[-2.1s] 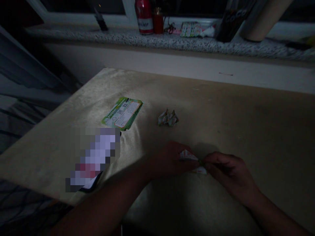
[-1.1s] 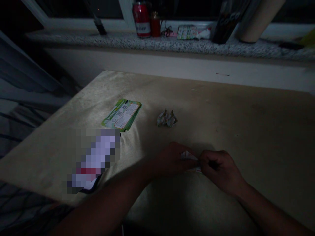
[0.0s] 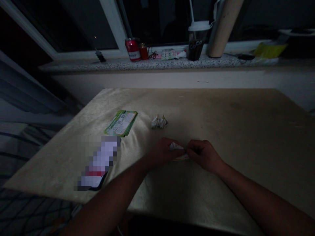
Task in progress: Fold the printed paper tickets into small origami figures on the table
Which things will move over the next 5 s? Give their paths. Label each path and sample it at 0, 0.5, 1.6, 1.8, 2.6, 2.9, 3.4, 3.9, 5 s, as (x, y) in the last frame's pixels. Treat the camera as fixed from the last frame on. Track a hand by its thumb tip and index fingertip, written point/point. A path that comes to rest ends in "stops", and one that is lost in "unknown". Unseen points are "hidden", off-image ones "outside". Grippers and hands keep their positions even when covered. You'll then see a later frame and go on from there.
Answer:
folded printed paper ticket: (178, 151) (176, 151) (177, 151) (177, 151) (176, 148) (177, 148) (177, 148) (178, 145) (181, 141)
left hand: (186, 153)/(181, 156) (185, 152)/(180, 154) (184, 151)/(179, 155) (185, 152)/(179, 155) (182, 147)/(178, 148) (180, 144)/(176, 148) (179, 141)/(176, 146) (179, 141)/(179, 142) (176, 138)/(176, 137)
right hand: (187, 152)/(190, 156) (186, 151)/(191, 156) (186, 150)/(191, 156) (186, 151)/(190, 156) (186, 147)/(192, 154) (185, 146)/(193, 153) (186, 145)/(192, 153) (186, 143)/(192, 152) (190, 139)/(195, 149)

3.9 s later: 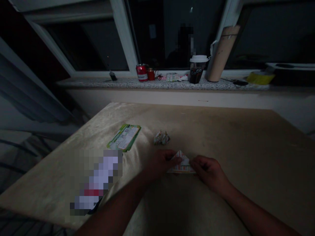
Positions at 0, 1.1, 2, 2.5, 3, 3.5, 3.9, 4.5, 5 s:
folded printed paper ticket: (182, 164) (185, 159) (184, 159) (185, 159) (184, 159) (184, 158) (183, 159) (183, 156) (184, 156)
left hand: (183, 160)/(182, 160) (180, 157)/(180, 154) (180, 157)/(180, 154) (180, 157)/(179, 154) (179, 157)/(178, 151) (177, 156)/(175, 153) (176, 160)/(177, 157) (175, 161)/(174, 151) (174, 160)/(174, 159)
right hand: (190, 162)/(196, 173) (194, 158)/(199, 168) (194, 158)/(199, 169) (193, 158)/(197, 168) (193, 158)/(195, 166) (193, 157)/(195, 165) (193, 162)/(191, 161) stops

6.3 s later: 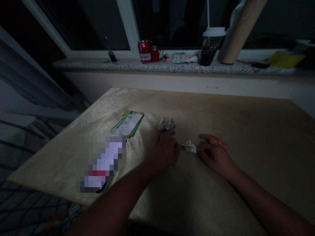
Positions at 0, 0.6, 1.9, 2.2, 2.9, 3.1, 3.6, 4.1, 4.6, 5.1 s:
folded printed paper ticket: (189, 147) (189, 147) (190, 146) (190, 145) (189, 147) (189, 147) (189, 146) (191, 153) (188, 156) (186, 154)
left hand: (180, 146)/(177, 147) (181, 146)/(177, 145) (187, 149)/(177, 145) (186, 148)/(177, 148) (175, 147)/(175, 148) (174, 146)/(175, 146) (178, 150)/(181, 146) (182, 155)/(184, 155) (183, 155)/(184, 155) (182, 154)/(185, 153)
right hand: (199, 150)/(199, 154) (198, 149)/(198, 153) (191, 149)/(198, 153) (192, 149)/(198, 152) (202, 150)/(204, 152) (204, 151)/(203, 150) (200, 150)/(200, 148) (199, 153)/(196, 156) (194, 161)/(189, 158) (190, 162)/(184, 162)

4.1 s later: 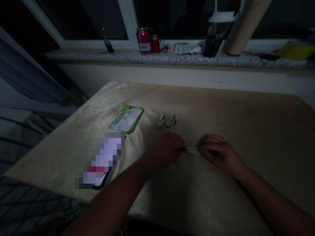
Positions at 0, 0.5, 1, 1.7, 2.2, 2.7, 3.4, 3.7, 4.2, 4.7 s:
folded printed paper ticket: (192, 150) (190, 153) (187, 151) (188, 154) (187, 153) (187, 154) (188, 153) (189, 152) (195, 154) (196, 154)
left hand: (183, 151)/(185, 152) (184, 152)/(186, 152) (183, 151)/(187, 150) (183, 150)/(184, 150) (182, 148)/(181, 148) (184, 151)/(182, 149) (183, 150)/(183, 149) (187, 153)/(183, 149) (186, 154)/(181, 150) (196, 155)/(192, 155)
right hand: (201, 150)/(198, 153) (196, 158)/(191, 155) (192, 159)/(186, 159) (192, 158)/(185, 156) (192, 159)/(183, 154) (193, 159)/(182, 154) (193, 159)/(182, 152) (194, 158)/(185, 150) (208, 151)/(204, 146) (200, 154)/(200, 154)

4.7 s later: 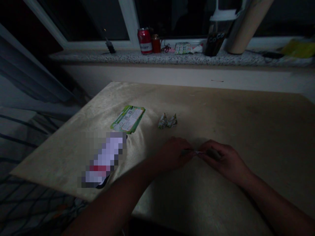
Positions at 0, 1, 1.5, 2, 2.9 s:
folded printed paper ticket: (197, 154) (194, 162) (194, 166) (193, 170) (196, 172)
left hand: (197, 155)/(193, 155) (198, 158)/(195, 164) (199, 160)/(192, 167) (202, 161)/(193, 168) (205, 164)/(195, 171)
right hand: (201, 154)/(201, 154) (203, 156)/(202, 156) (200, 156)/(199, 154) (201, 161)/(203, 166) (205, 161)/(208, 169)

